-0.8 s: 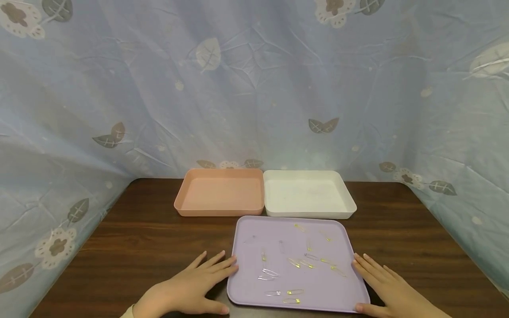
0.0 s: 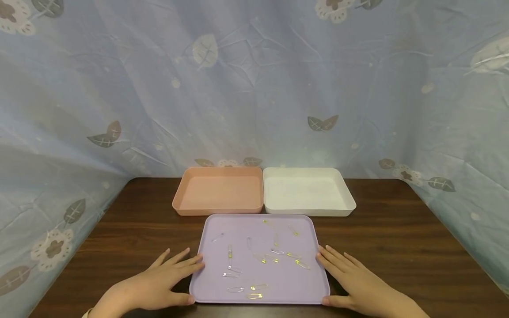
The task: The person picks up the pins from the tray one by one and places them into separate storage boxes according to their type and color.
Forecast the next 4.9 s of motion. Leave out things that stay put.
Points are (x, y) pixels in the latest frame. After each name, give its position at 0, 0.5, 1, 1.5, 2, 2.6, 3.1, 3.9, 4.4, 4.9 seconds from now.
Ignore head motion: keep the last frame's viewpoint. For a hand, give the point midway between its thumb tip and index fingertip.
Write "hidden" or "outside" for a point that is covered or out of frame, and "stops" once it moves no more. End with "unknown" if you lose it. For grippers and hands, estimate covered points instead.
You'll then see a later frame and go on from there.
left hand: (201, 279) (196, 242) (186, 200) (193, 183) (199, 189) (200, 191) unknown
right hand: (319, 275) (321, 247) (326, 228) (299, 222) (284, 223) (277, 238) (280, 250) (283, 253) (282, 251) (280, 242)

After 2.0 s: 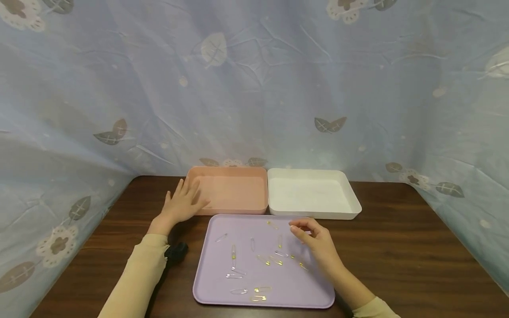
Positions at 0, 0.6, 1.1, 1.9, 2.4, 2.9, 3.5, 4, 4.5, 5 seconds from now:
silver safety pin: (281, 254) (281, 254) (281, 254) (282, 256) (281, 250) (278, 245) (267, 224) hidden hidden hidden
right hand: (290, 226) (282, 241) (284, 252) (287, 256) (287, 253) (285, 244) (272, 223) (260, 203) (254, 185) (249, 176)

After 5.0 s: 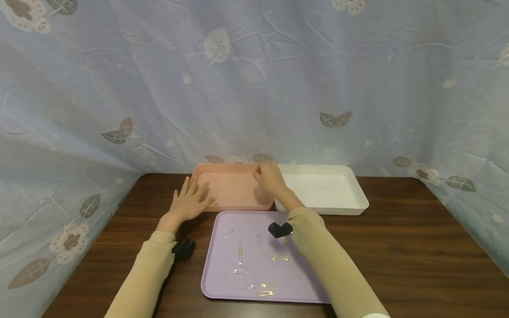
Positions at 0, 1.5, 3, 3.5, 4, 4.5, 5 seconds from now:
right hand: (254, 173) (255, 177) (260, 208) (256, 221) (260, 237) stops

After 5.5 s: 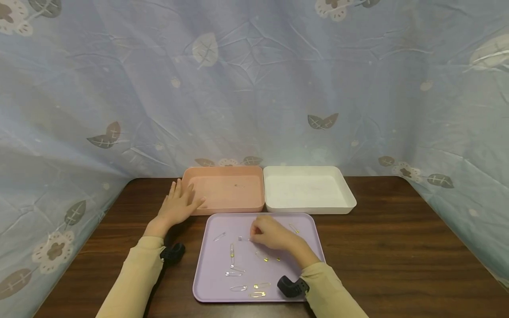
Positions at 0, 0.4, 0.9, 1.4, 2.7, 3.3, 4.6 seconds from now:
silver safety pin: (244, 239) (246, 229) (248, 217) (243, 200) (242, 185) hidden hidden
right hand: (252, 238) (253, 229) (252, 215) (246, 197) (244, 184) (245, 179) (248, 207)

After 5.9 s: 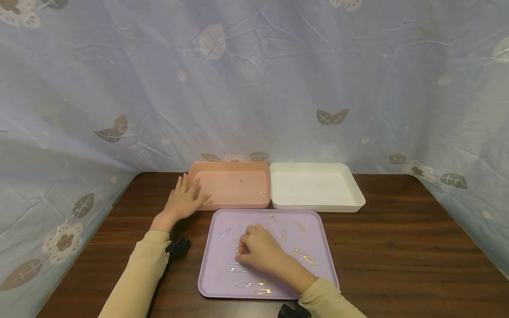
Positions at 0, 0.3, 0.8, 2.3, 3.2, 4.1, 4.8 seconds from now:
silver safety pin: (237, 256) (238, 255) (247, 249) (255, 223) (247, 197) hidden hidden
right hand: (240, 256) (241, 256) (250, 248) (256, 220) (248, 196) (240, 167) (237, 165)

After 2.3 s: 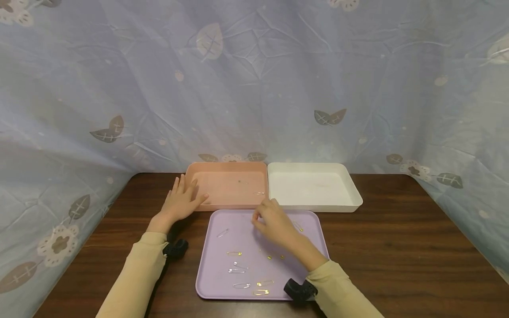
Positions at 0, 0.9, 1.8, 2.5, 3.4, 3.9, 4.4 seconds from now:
silver safety pin: (253, 223) (245, 197) hidden hidden (227, 179) stops
right hand: (254, 221) (246, 196) (238, 167) (235, 165) (233, 167) (236, 167) (236, 178)

